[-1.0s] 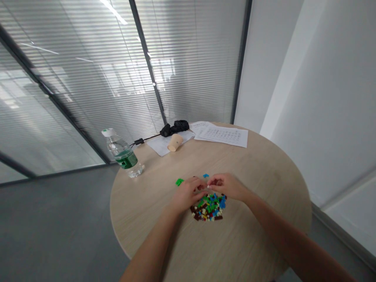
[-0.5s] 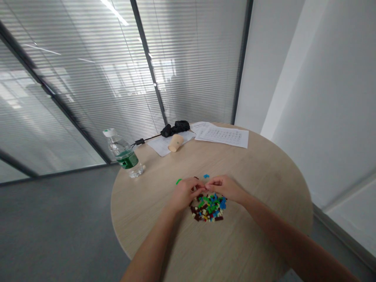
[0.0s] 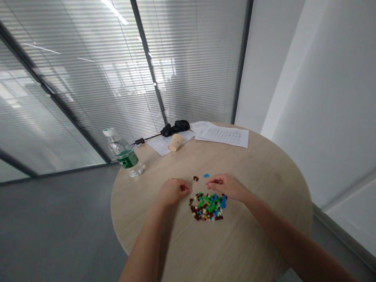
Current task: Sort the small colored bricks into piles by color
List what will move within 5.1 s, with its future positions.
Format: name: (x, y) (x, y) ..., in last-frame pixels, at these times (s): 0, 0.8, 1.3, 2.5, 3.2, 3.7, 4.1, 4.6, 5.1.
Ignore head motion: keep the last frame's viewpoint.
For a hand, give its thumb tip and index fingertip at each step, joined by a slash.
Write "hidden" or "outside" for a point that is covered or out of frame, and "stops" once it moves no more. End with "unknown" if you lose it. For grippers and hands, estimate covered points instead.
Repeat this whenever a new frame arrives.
green brick: hidden hidden hidden (203, 205) (204, 203) (182, 180) (181, 182) hidden hidden
long brown brick: hidden hidden hidden hidden hidden (204, 199) (204, 198) (207, 198) (202, 190)
left hand: (187, 191)/(188, 193) (197, 192)/(198, 195) (200, 198)/(201, 202) (198, 205)/(201, 205) (201, 206)/(204, 205) (182, 180)/(182, 181) (179, 180)/(178, 181) (184, 179)/(183, 180) (200, 187)/(199, 193)
right hand: (207, 186)/(205, 187) (205, 196)/(199, 196) (208, 200)/(204, 202) (209, 198)/(208, 200) (210, 197)/(208, 199) (205, 196)/(204, 198) (202, 200)/(203, 196) (202, 200)/(205, 197) (204, 193)/(204, 193)

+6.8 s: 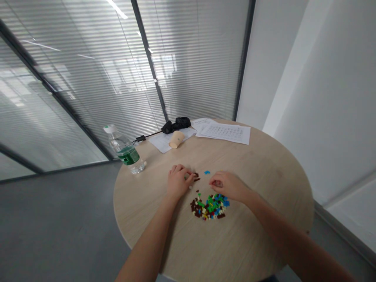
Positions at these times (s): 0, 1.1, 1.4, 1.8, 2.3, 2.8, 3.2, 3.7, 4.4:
small brown brick: (196, 202) (196, 202) (194, 185) (196, 175) (195, 174) hidden hidden hidden hidden
left hand: (193, 174)/(191, 175) (196, 206)/(197, 205) (193, 187)/(195, 189) (195, 176)/(195, 177) (196, 179)/(196, 174) (198, 177)/(198, 171) (199, 175)/(201, 175) (200, 176)/(203, 175) (196, 174)/(199, 174)
right hand: (213, 186)/(210, 187) (214, 186)/(213, 188) (214, 187)/(212, 188) (214, 187)/(211, 188) (213, 187)/(211, 188) (213, 187)/(211, 188) (213, 187)/(211, 188) (211, 188)/(209, 190) (206, 198)/(203, 201)

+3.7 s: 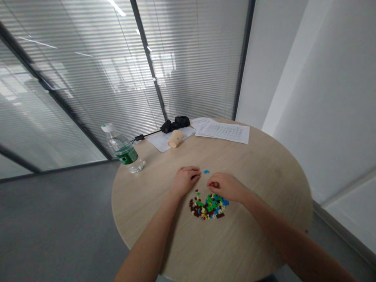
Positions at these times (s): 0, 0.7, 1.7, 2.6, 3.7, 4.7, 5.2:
long green brick: hidden (202, 200) (203, 197) (178, 174) (182, 177) hidden hidden
small green brick: (199, 193) (199, 193) (199, 193) (199, 193) (199, 193) (199, 194) (203, 182)
left hand: (200, 176)/(202, 174) (195, 173)/(198, 173) (197, 179)/(200, 181) (176, 172)/(177, 174) (181, 175)/(180, 173) (185, 177)/(186, 179) (200, 183)/(201, 185)
right hand: (210, 188)/(208, 189) (205, 198)/(202, 200) (206, 199)/(204, 201) (208, 181)/(206, 182) (208, 185)/(207, 188) (204, 195)/(198, 194) (205, 186)/(204, 187)

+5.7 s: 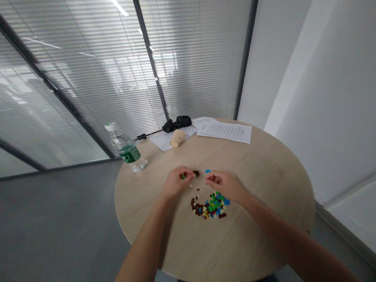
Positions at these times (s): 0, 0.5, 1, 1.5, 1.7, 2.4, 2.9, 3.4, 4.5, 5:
small green brick: (194, 175) (180, 175) (176, 178) stops
small green brick: hidden hidden hidden hidden (215, 192) (208, 183) (196, 177) (179, 175) (179, 175) hidden
left hand: (192, 175)/(193, 177) (178, 175)/(178, 177) (177, 174)/(177, 175) (194, 186)/(197, 187) (201, 191)/(203, 192) (208, 190)/(209, 183) (193, 177)/(194, 177) (177, 175)/(176, 176) (185, 173)/(186, 174) (194, 185)/(197, 185)
right hand: (207, 182)/(205, 183) (208, 183)/(205, 184) (208, 183)/(205, 184) (212, 183)/(210, 186) (217, 187)/(215, 190) (210, 183)/(210, 187) (209, 181)/(208, 181) (209, 183)/(208, 184) (215, 186)/(213, 188) (216, 191)/(215, 194)

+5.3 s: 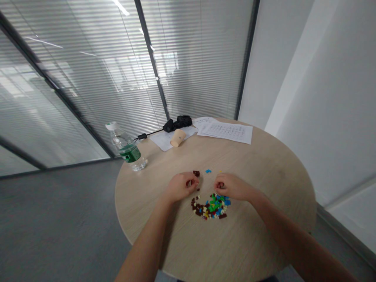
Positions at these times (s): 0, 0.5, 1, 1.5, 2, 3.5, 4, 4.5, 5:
tiny brown brick: (198, 190) (198, 190) (198, 190) (198, 190) (198, 190) (199, 190) (201, 193) (202, 191) (198, 173)
left hand: (196, 184)/(198, 185) (192, 173)/(195, 172) (204, 183)/(206, 184) (207, 182)/(207, 183) (200, 180)/(202, 182) (199, 190)/(201, 192) (199, 194)/(201, 192) (200, 192)/(202, 194) (196, 172)/(196, 173)
right hand: (218, 190)/(217, 193) (214, 175)/(215, 176) (210, 182)/(211, 180) (207, 182)/(209, 177) (209, 180)/(208, 176) (211, 186)/(203, 186) stops

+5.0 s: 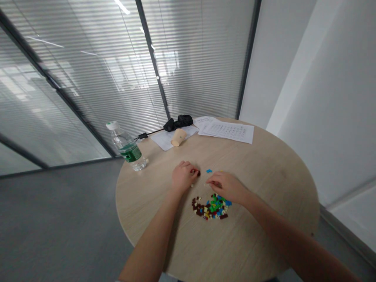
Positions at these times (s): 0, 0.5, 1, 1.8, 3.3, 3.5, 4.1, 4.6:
small cream brick: (199, 197) (199, 197) (200, 198) (208, 184) stops
left hand: (196, 171)/(197, 173) (193, 168)/(193, 168) (196, 171)/(198, 171) (203, 180)/(205, 181) (196, 173)/(197, 173) (197, 173)/(197, 173) (192, 173)/(194, 174) (188, 198)/(193, 200)
right hand: (211, 184)/(206, 186) (204, 195)/(202, 197) (201, 198)/(202, 200) (209, 184)/(208, 186) (211, 183)/(208, 185) (211, 182)/(208, 184) (210, 185)/(208, 187) (210, 186)/(208, 189)

